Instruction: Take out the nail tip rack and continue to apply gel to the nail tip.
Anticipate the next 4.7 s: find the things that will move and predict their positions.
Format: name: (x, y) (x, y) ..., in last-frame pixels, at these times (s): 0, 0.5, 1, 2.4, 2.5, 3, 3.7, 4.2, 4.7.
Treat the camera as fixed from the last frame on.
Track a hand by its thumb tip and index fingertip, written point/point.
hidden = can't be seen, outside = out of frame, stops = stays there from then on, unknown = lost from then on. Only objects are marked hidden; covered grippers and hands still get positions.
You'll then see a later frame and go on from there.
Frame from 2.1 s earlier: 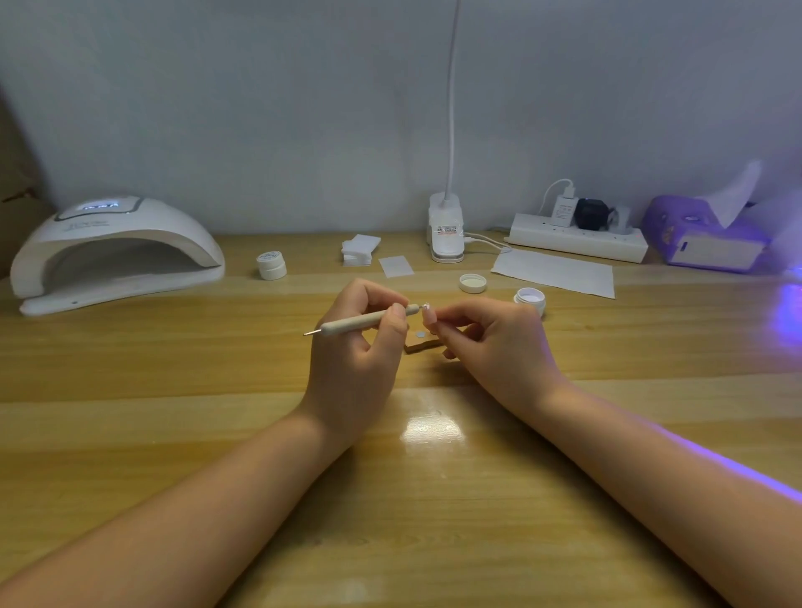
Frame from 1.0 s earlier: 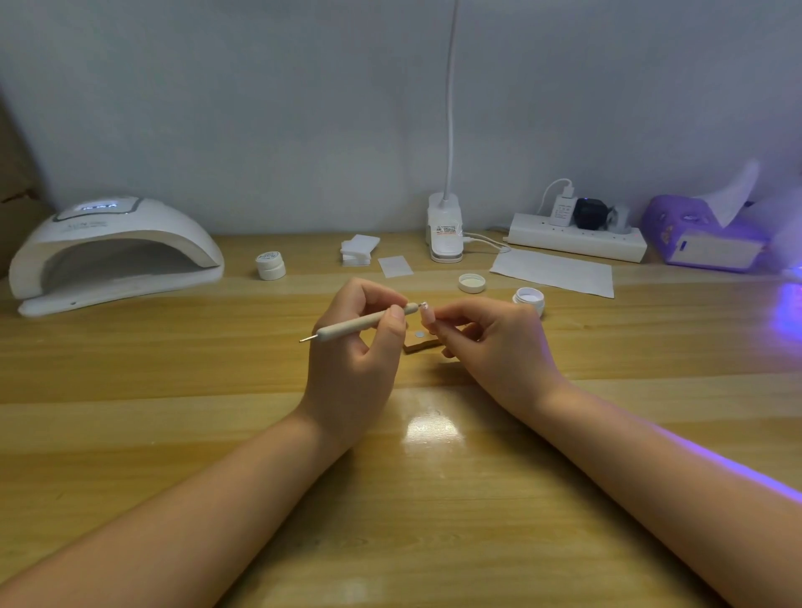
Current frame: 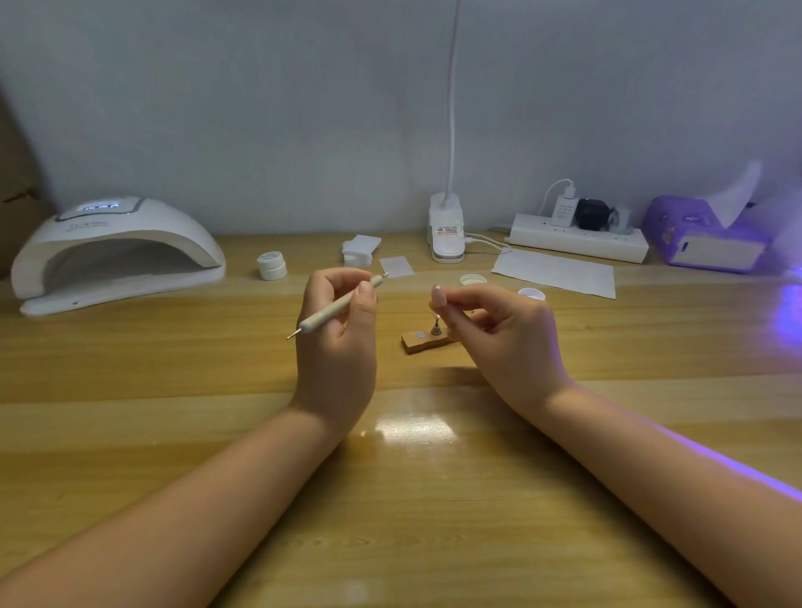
white dotting tool: (336, 307) (364, 323) (369, 323) (367, 322) (367, 322) (357, 315) (344, 298) (345, 300) (351, 302)
pink nail tip on metal stand: (437, 310) (436, 310) (435, 311) (435, 313) (434, 313) (436, 311) (432, 311) (425, 325) (428, 325)
left hand: (366, 280)/(371, 277) (401, 296)/(407, 290) (400, 299)/(407, 294) (400, 299)/(409, 298) (400, 299)/(410, 298) (388, 289)/(394, 285) (369, 277)/(382, 284) (369, 278)/(383, 285) (376, 282)/(389, 288)
right hand: (439, 299)/(436, 294) (438, 300)/(436, 297) (436, 303)/(435, 298) (434, 306)/(432, 300) (435, 306)/(430, 301) (435, 304)/(434, 304) (426, 309)/(428, 316) (421, 322)/(422, 327) (420, 331)/(421, 325)

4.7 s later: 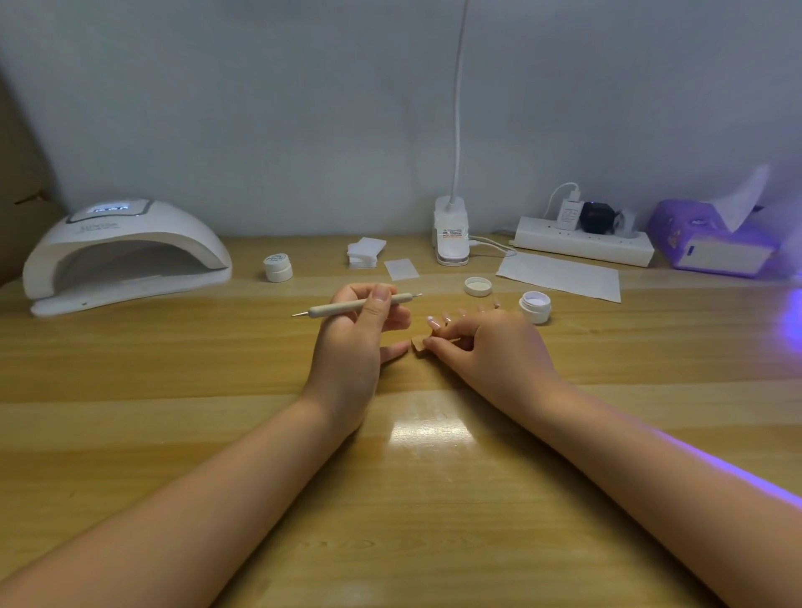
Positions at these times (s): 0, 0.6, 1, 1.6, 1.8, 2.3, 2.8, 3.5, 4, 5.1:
white dotting tool: (357, 305) (351, 305) (351, 306) (364, 265) (378, 254) (381, 256) (369, 247) (331, 217) (339, 244) (341, 283)
open white gel jar: (535, 306) (535, 306) (535, 306) (493, 273) (451, 281) (437, 290) (437, 288) (433, 285) (438, 288) (536, 305)
left hand: (382, 285)/(395, 291) (378, 279)/(388, 289) (376, 284)/(387, 291) (404, 252)/(411, 261) (421, 250)/(425, 264) (419, 256)/(419, 273) (408, 237)/(414, 263) (352, 186)/(371, 224) (373, 239)/(391, 249) (365, 273)/(382, 266)
right hand: (425, 334)/(426, 327) (533, 281)/(547, 251) (520, 314)/(549, 274) (473, 289)/(503, 222) (433, 311)/(461, 230) (418, 321)/(441, 238) (415, 318)/(443, 234) (408, 313)/(451, 225) (414, 314)/(458, 233) (523, 308)/(560, 260)

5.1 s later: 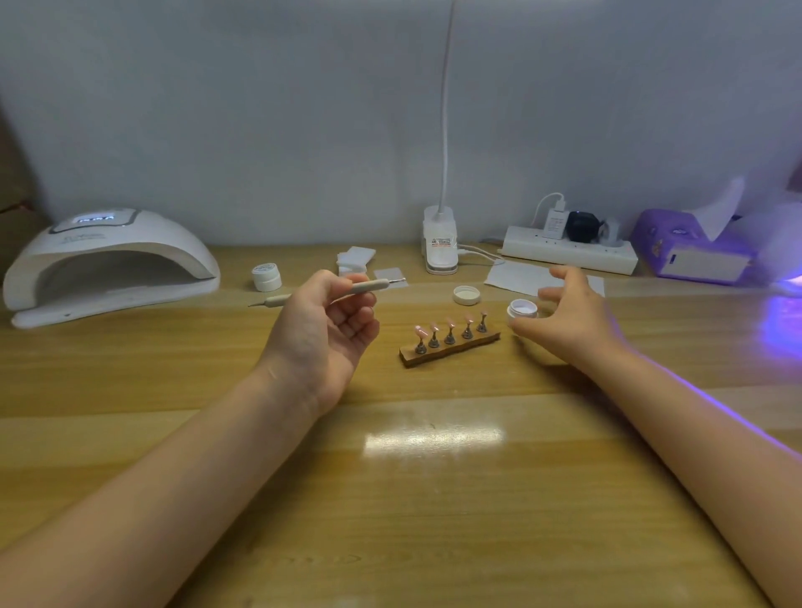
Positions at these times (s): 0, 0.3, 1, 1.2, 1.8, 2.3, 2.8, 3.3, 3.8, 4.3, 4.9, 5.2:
white dotting tool: (328, 293) (321, 303) (323, 318) (323, 314) (355, 334) (363, 337) (361, 336) (357, 334) (364, 336) (362, 336) (357, 328) (367, 337)
pink nail tip on metal stand: (420, 340) (420, 340) (421, 338) (418, 343) (428, 324) (425, 324) (424, 325) (425, 325) (425, 324) (425, 325) (433, 324) (432, 324)
left hand: (353, 284)/(369, 277) (342, 293)/(358, 288) (342, 308)/(357, 305) (345, 302)/(361, 307) (385, 321)/(400, 316) (395, 326)/(409, 321) (393, 327)/(408, 320) (388, 321)/(403, 316) (395, 325)/(409, 319) (396, 322)/(408, 319) (383, 308)/(398, 300) (397, 318)/(412, 315)
right hand: (511, 317)/(547, 268) (436, 315)/(456, 332) (417, 342)/(415, 337) (416, 338)/(418, 345) (426, 322)/(428, 327) (425, 324)/(423, 321) (426, 327)/(423, 320) (427, 326)/(424, 322) (426, 328)/(422, 319) (425, 328)/(421, 319) (431, 317)/(429, 319) (430, 322)/(428, 313)

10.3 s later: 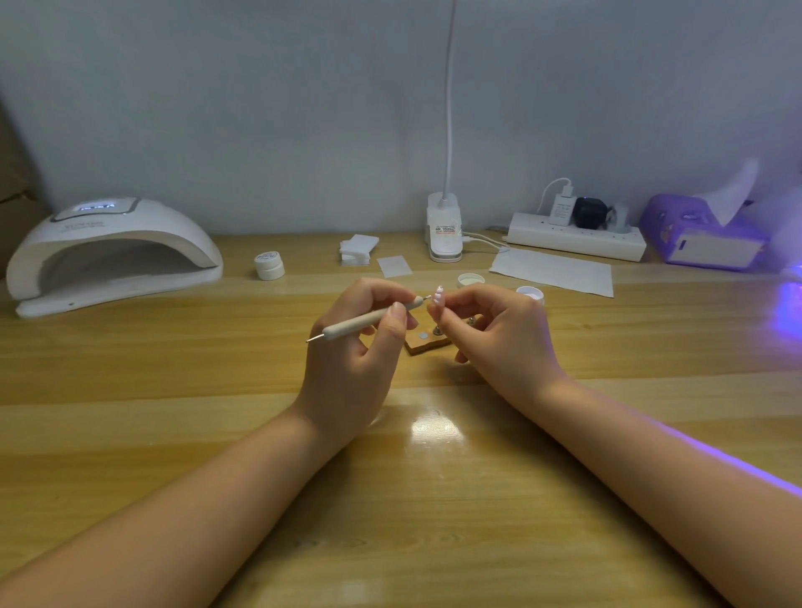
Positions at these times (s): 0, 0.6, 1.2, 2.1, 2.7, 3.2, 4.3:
white dotting tool: (368, 320) (372, 323) (374, 323) (369, 321) (369, 325) (370, 323) (349, 307)
pink nail tip on metal stand: (439, 307) (438, 308) (437, 308) (440, 307) (439, 307) (439, 307) (424, 328)
left hand: (397, 305)/(412, 299) (404, 303)/(419, 300) (406, 305)/(420, 301) (398, 303)/(412, 298) (402, 304)/(417, 301) (401, 306)/(416, 301) (373, 292)/(387, 289)
right hand: (434, 303)/(431, 305) (434, 306)/(432, 304) (434, 310)/(432, 305) (435, 301)/(432, 303) (433, 304)/(431, 301) (433, 303)/(431, 303) (419, 329)/(422, 331)

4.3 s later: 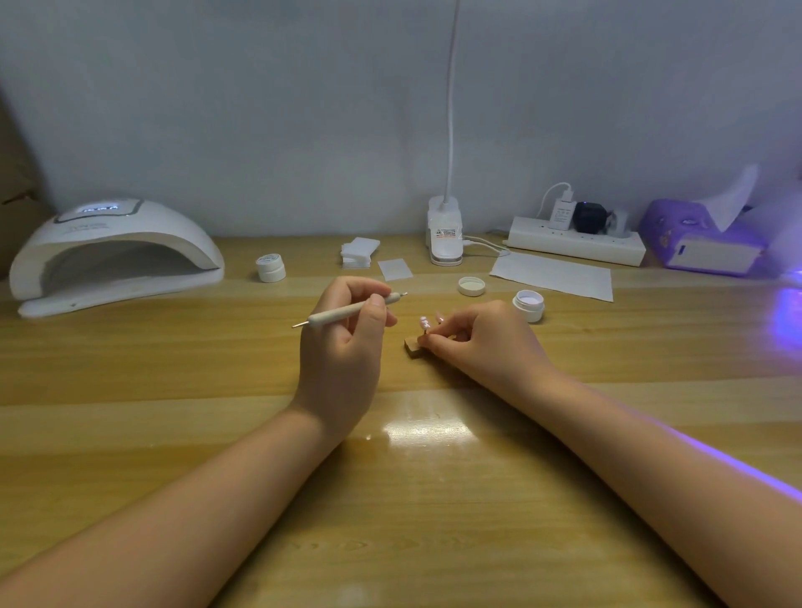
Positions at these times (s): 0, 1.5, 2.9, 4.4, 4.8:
white dotting tool: (351, 310) (366, 253) (319, 215) (335, 235) (343, 245)
open white gel jar: (528, 306) (474, 283) (425, 298) (524, 302) (524, 302)
left hand: (374, 295)/(388, 292) (407, 243)/(415, 264) (332, 194)/(354, 205) (367, 230)/(386, 245) (373, 238)/(393, 255)
right hand: (420, 332)/(423, 334) (463, 302)/(480, 233) (412, 318)/(442, 237) (433, 322)/(432, 321) (439, 325)/(443, 333)

